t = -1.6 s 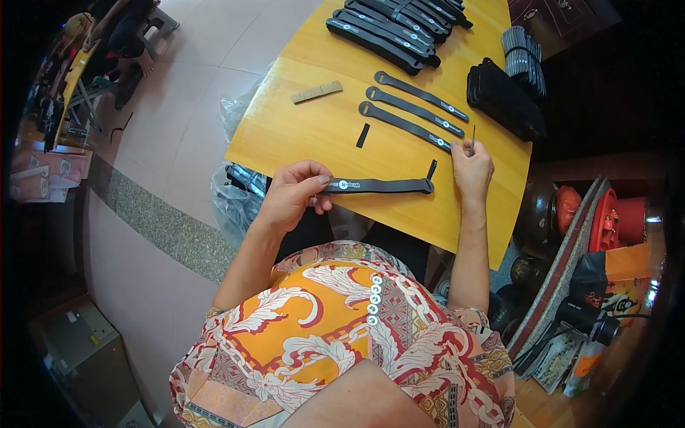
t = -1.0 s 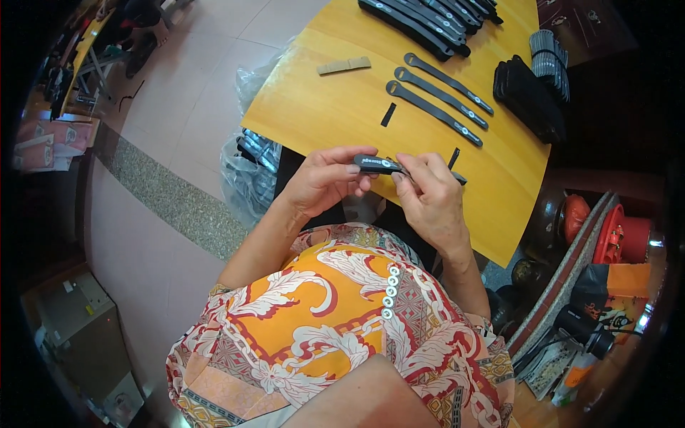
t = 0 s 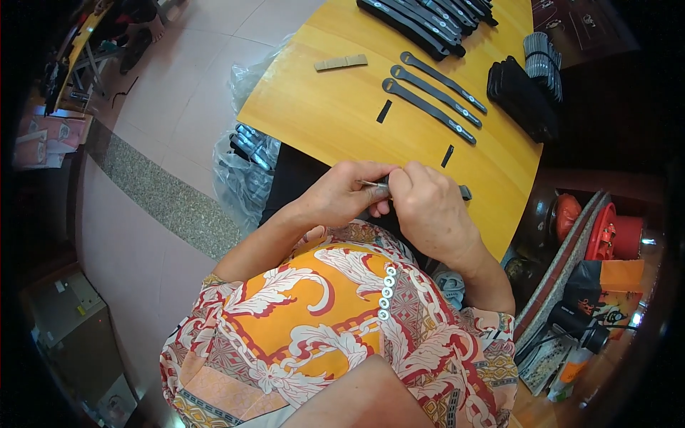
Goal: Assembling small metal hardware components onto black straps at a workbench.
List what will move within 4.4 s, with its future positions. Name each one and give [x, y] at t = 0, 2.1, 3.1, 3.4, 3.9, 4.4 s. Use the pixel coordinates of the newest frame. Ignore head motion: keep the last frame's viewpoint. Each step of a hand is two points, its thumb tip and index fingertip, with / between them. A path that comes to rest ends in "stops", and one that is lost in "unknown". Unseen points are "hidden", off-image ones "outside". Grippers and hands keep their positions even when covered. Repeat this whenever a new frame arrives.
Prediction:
thin metal pick tool: [377, 185] [434, 150] [475, 89] hidden hidden hidden
black strap with white logo: [398, 190] [412, 178] [424, 166] stops
left hand: [389, 193]/[405, 179] [371, 169]/[373, 154] [363, 62]/[354, 43] outside outside outside
right hand: [393, 194]/[402, 186] [429, 153]/[425, 154] [451, 82]/[460, 81] [447, 44]/[475, 49] [443, 44]/[446, 44] [466, 32]/[468, 29]

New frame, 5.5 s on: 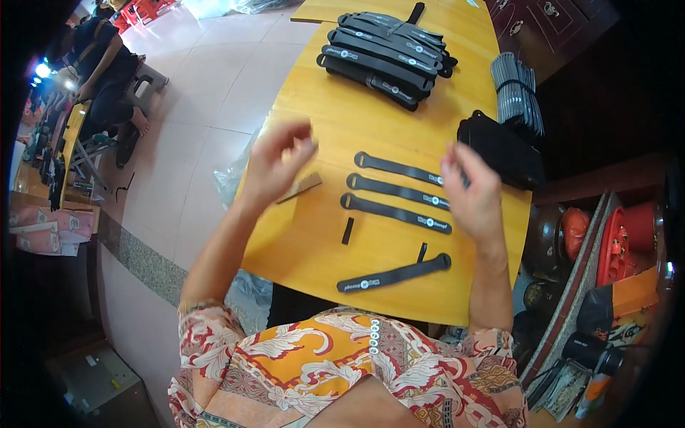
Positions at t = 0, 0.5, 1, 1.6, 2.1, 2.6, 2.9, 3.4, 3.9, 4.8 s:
thin metal pick tool: hidden [419, 252] hidden hidden hidden hidden hidden hidden [395, 306] [419, 321]
black strap with white logo: [396, 275] [396, 275] [396, 275] [396, 275] [396, 275] [396, 275] [396, 275] [391, 278] [374, 273] [379, 298]
black strap with white logo: [396, 213] [396, 213] [395, 207] [397, 183] [398, 184] [396, 179] [398, 173] stops
black strap with white logo: [400, 192] [400, 192] [404, 190] [406, 174] [400, 165] stops
black strap with white logo: [407, 170] [407, 170] [408, 170] [407, 149] stops
left hand: [308, 146]/[307, 127] [331, 277]/[329, 255] [353, 190]/[367, 169] [358, 168]/[366, 154] [381, 209]/[390, 192] [382, 210]/[387, 190] [366, 219]/[373, 203] [341, 260]/[358, 269] [355, 270]/[371, 278] [354, 299]/[373, 304]
right hand: [446, 167]/[448, 150] [415, 255]/[417, 243] [441, 211]/[447, 184] [437, 191]/[442, 167] [436, 192]/[435, 186] [436, 182]/[435, 177] [431, 235]/[433, 221] [407, 287]/[399, 275] [397, 297]/[393, 283] [434, 279]/[436, 278]

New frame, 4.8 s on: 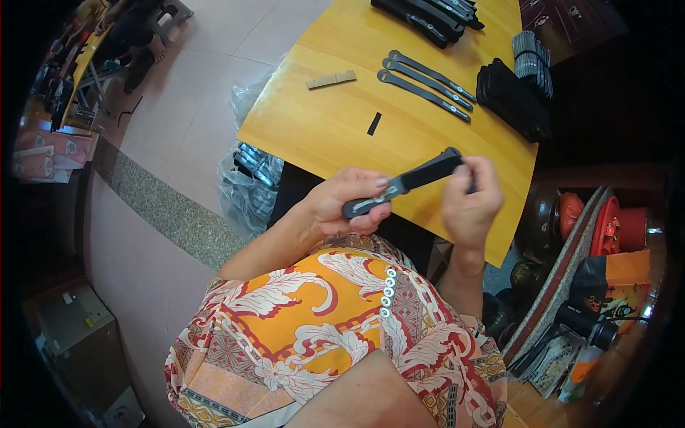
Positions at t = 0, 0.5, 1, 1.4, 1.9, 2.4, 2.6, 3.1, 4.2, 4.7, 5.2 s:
thin metal pick tool: [453, 192] [473, 195] [405, 153] hidden hidden hidden hidden [390, 222] [384, 253] [417, 239] [418, 227]
black strap with white logo: [405, 182] [410, 172] [402, 137] [234, 114] [292, 130] [338, 143] [349, 149] [363, 154] [387, 155] [435, 211] [436, 203]
black strap with white logo: hidden [425, 203] [409, 159] [452, 116] [420, 110] stops
left hand: [381, 177]/[397, 190] [396, 201]/[419, 172] [388, 166]/[384, 135] [242, 128]/[245, 120] [292, 127]/[306, 119] [330, 132]/[349, 129] [340, 127]/[361, 129] [361, 128]/[378, 135] [389, 131]/[399, 139] [430, 189]/[434, 213] [398, 227]/[418, 210]
right hand: [461, 169]/[463, 166] [443, 193]/[429, 190] [387, 159]/[393, 139] [467, 140]/[468, 128] [413, 117]/[418, 103] [420, 117]/[427, 98] [413, 155]/[410, 141] [365, 214]/[368, 202] [379, 235]/[388, 230] [410, 241]/[407, 243] [409, 227]/[410, 224]

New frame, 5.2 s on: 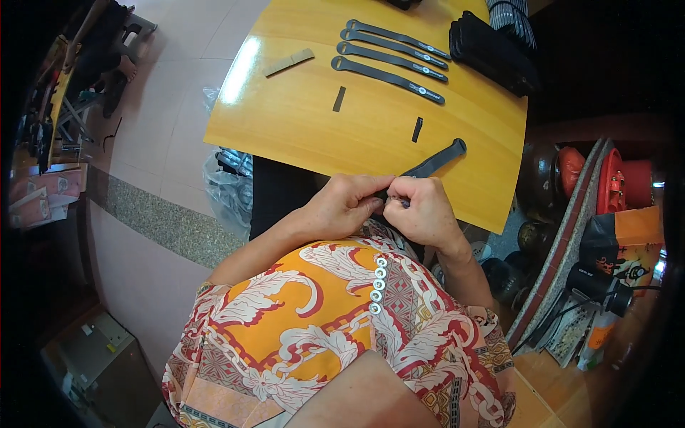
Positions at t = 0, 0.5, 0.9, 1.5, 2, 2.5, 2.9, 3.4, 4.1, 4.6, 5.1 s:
thin metal pick tool: [400, 201] [399, 190] [409, 178] [424, 157] [437, 139] [549, 158] hidden hidden hidden [457, 130] [452, 129]
black strap with white logo: [417, 172] [420, 171] [405, 162] [388, 183] [340, 175] [287, 112] [191, 63] [268, 37] [260, 48] stops
black strap with white logo: hidden hidden [429, 173] [389, 201] [375, 160] [451, 132] [564, 148] [466, 150] [396, 133] [389, 105] [387, 104]
left hand: [379, 205]/[398, 183] [377, 192]/[384, 160] [340, 171]/[350, 143] [372, 200]/[389, 151] [337, 165]/[346, 152] [238, 109]/[247, 95] [171, 76]/[171, 69] [247, 72]/[226, 52] [332, 133]/[337, 123] [334, 86]/[331, 83] [332, 82]/[329, 80]
right hand: [390, 203]/[392, 200] [382, 193]/[395, 196] [452, 180]/[460, 198] [395, 206]/[408, 214] [409, 149]/[407, 133] [531, 157]/[522, 145] [591, 211]/[592, 191] [527, 162]/[528, 151] [460, 138]/[458, 133] [439, 128]/[444, 126] [437, 126]/[442, 125]

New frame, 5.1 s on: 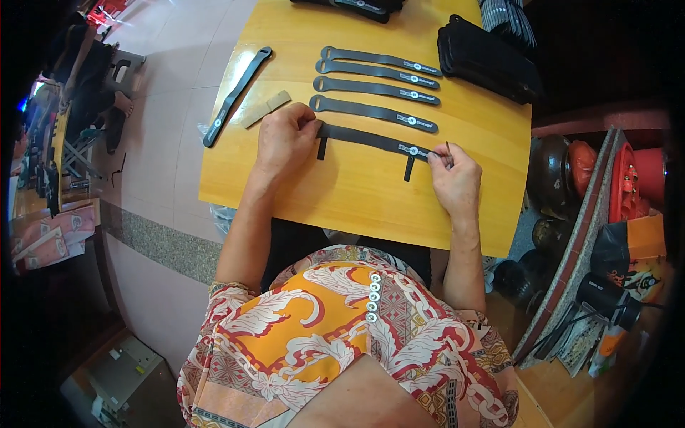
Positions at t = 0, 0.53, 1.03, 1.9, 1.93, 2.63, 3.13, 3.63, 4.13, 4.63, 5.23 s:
thin metal pick tool: [449, 155] [450, 149] [438, 127] [460, 159] [460, 158] [457, 163] [448, 163] [440, 163] [447, 160] [448, 153] [449, 145]
black strap with white logo: [375, 111] [375, 111] [376, 114] [377, 146] [376, 145] [374, 147] [374, 146] [372, 145] [371, 140] [374, 143] [375, 144]
left hand: [315, 122]/[312, 120] [309, 120]/[301, 118] [317, 108]/[311, 104] [307, 136]/[310, 129] [308, 135]/[310, 129] [313, 134]/[310, 131] [309, 135]/[306, 131] [309, 135]/[301, 132] [310, 148]/[310, 135] [319, 163]/[323, 140] [371, 175]/[375, 146]
right hand: [432, 155]/[438, 152] [436, 153]/[445, 148] [434, 129]/[435, 117] [439, 160]/[438, 157] [439, 160]/[438, 156] [439, 163]/[440, 160] [437, 163]/[439, 159] [436, 163]/[438, 158] [439, 157]/[446, 149] [404, 147]/[412, 146] [439, 141]/[440, 146]

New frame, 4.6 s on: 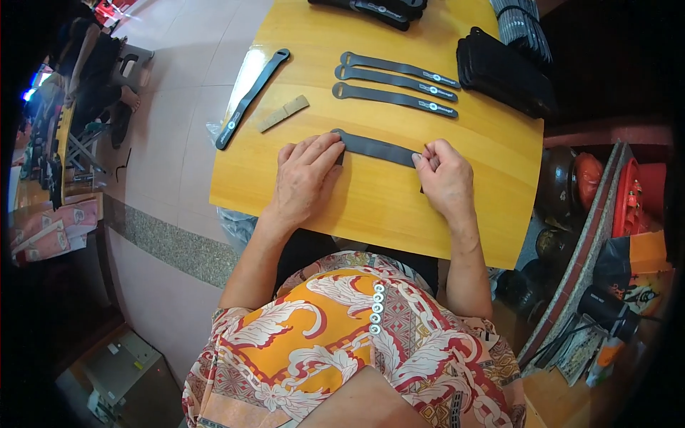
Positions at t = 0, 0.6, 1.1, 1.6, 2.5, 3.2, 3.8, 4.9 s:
thin metal pick tool: [463, 166] [464, 157] [468, 136] [457, 117] [463, 171] [465, 175] [461, 174] [457, 166]
black strap with white logo: [395, 97] [395, 97] [395, 97] [398, 102] [391, 157] stops
left hand: [335, 170]/[340, 147] [386, 184]/[392, 155] [357, 128]/[355, 104] [338, 94]/[332, 90] [323, 142]/[324, 137] stops
right hand: [419, 157]/[428, 157] [455, 154]/[455, 158] [463, 134]/[464, 135] [451, 117]/[457, 111] [449, 175]/[450, 171] stops

